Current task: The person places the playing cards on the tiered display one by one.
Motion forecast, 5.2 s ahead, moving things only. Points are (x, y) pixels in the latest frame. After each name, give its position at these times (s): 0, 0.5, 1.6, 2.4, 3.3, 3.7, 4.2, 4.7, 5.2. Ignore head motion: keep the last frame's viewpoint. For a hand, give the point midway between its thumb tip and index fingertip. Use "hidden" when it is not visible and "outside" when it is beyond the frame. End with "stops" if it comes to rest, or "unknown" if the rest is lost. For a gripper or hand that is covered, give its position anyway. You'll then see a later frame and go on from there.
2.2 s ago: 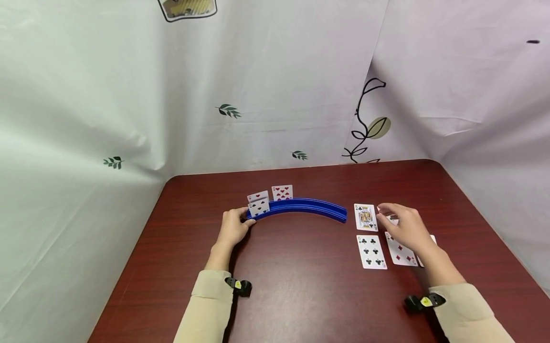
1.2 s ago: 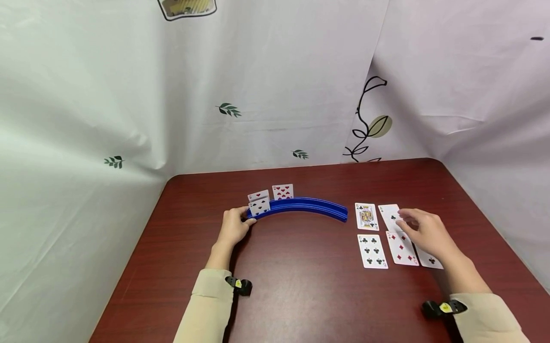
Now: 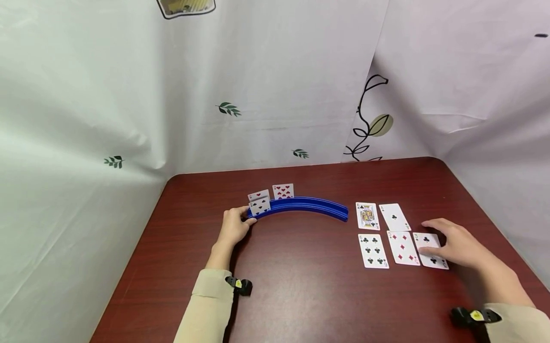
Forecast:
three of clubs playing card: (431, 251) (432, 248) (427, 222) (403, 212) (375, 203) (363, 202) (349, 201) (340, 198) (334, 197)
right hand: (421, 241) (427, 247) (436, 215) (412, 206) (382, 197) (368, 196) (354, 195) (345, 192) (339, 191)

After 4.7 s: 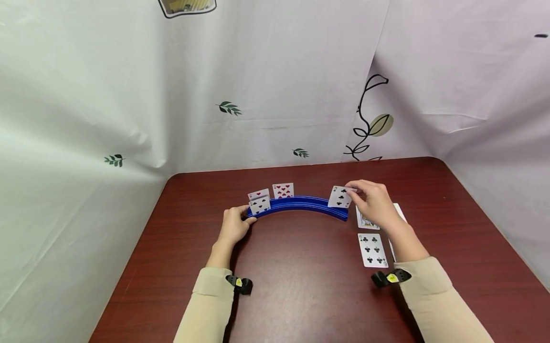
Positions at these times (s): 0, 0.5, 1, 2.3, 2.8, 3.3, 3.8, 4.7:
three of clubs playing card: (340, 197) (334, 196) (322, 198) (300, 201) (291, 201) (287, 201) stops
right hand: (345, 191) (339, 190) (325, 192) (300, 196) (293, 196) (287, 196) (285, 197) (292, 196)

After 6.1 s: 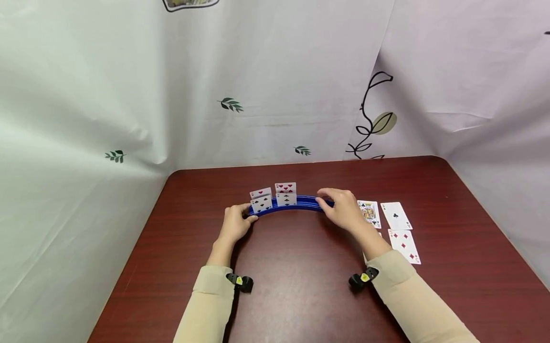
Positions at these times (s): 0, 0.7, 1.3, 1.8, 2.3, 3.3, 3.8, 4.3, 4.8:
right hand: (314, 197) (328, 196) (337, 195) (345, 194) (354, 195) (370, 199) (382, 202) (390, 211) (394, 212)

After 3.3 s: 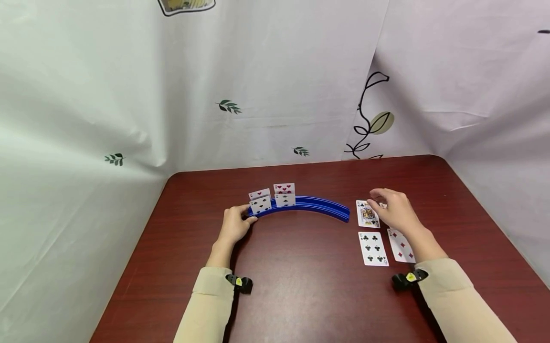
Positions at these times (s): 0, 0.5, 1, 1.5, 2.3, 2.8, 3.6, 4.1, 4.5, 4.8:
ace of clubs playing card: (395, 215) (395, 215) (394, 214) (396, 213) (397, 209) (392, 195) (375, 189) (364, 187) (354, 186) (347, 186)
right hand: (368, 199) (380, 202) (389, 210) (392, 211) (397, 202) (396, 188) (380, 183) (368, 181) (358, 180) (349, 180)

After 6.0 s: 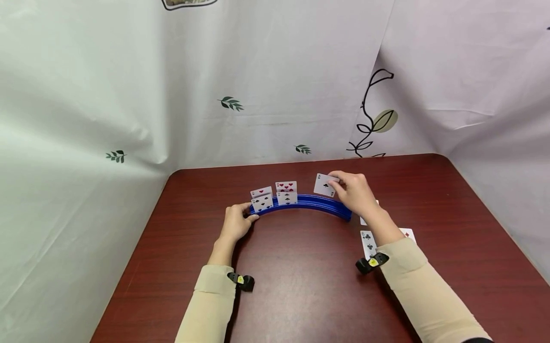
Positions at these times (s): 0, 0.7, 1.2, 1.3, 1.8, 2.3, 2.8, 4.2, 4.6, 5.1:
ace of clubs playing card: (326, 185) (317, 188) (314, 191) stops
right hand: (326, 179) (315, 182) (312, 187) (313, 188) (329, 193) (344, 197) (357, 202) (376, 215) (382, 221) (387, 231)

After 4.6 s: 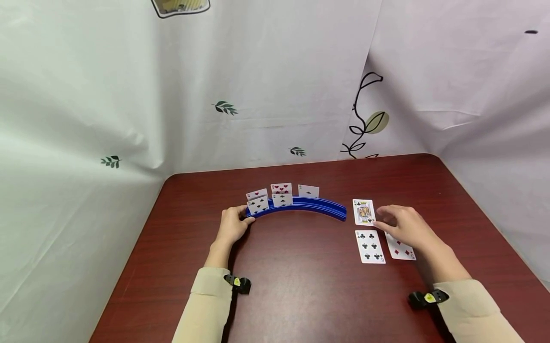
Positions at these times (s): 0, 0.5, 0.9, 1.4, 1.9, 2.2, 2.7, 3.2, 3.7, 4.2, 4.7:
five of diamonds playing card: (400, 245) (400, 245) (400, 245) (400, 242) (400, 242) (401, 241) (402, 229) (398, 217) (386, 208) (373, 204) (364, 202)
right hand: (376, 221) (381, 230) (388, 241) (395, 245) (394, 242) (396, 244) (399, 223) (403, 209) (392, 204) (379, 200) (369, 198)

